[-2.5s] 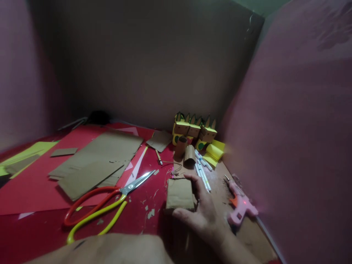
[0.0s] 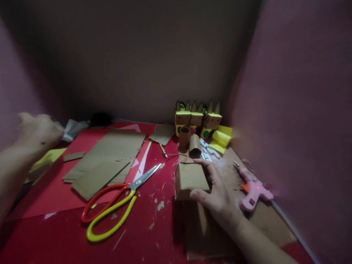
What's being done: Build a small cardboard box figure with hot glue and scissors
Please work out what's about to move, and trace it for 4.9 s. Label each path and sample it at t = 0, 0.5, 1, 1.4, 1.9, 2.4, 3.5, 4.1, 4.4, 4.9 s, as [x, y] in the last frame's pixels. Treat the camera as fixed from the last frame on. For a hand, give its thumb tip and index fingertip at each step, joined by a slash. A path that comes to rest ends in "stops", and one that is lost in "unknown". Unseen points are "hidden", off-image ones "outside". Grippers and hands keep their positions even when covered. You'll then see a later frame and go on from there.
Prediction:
small cardboard box: [191, 180] [190, 184] [183, 186] [180, 190] [179, 195] [180, 198] [184, 199] [184, 206] [183, 207] [182, 189]
right hand: [184, 194]/[193, 163] [186, 206]/[191, 164] [184, 214]/[185, 165] [183, 218]/[183, 170] [181, 227]/[181, 175] [198, 204]/[184, 163] [196, 192]/[181, 168] [195, 203]/[180, 170] [194, 207]/[178, 168] [201, 178]/[183, 163]

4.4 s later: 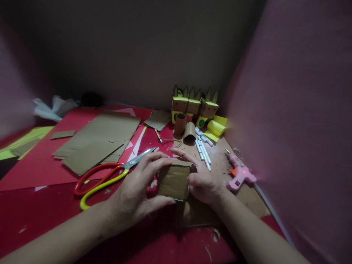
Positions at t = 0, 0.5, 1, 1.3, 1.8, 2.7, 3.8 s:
small cardboard box: [174, 183] [174, 168] [173, 166] [171, 167] [173, 171] [175, 172] [173, 180]
left hand: [172, 195]/[174, 163] [166, 180]/[167, 150] [167, 179]/[165, 150] [168, 186]/[166, 147] [170, 190]/[168, 152] [167, 188]/[168, 150] [165, 180]/[166, 152]
right hand: [185, 181]/[172, 150] [193, 157]/[176, 146] [183, 165]/[175, 150] [179, 168]/[175, 150] [166, 200]/[170, 153] [173, 179]/[175, 154] [173, 183]/[170, 155]

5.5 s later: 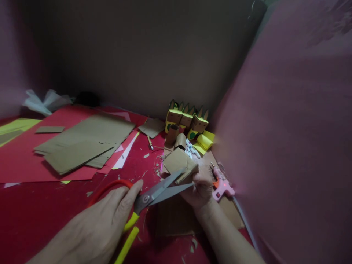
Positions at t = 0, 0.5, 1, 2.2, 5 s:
small cardboard box: [180, 166] [177, 165] [176, 165] [175, 166] [162, 180]
scissors with red and yellow handles: [140, 202] [144, 196] [142, 192] [142, 190] [140, 170]
left hand: [122, 214]/[138, 183] [126, 209]/[144, 176] [126, 205]/[144, 174] [121, 205]/[141, 179] [146, 195]/[142, 162]
right hand: [191, 179]/[186, 159] [187, 177]/[184, 158] [184, 175]/[183, 154] [188, 165]/[182, 153] [159, 207]/[165, 162]

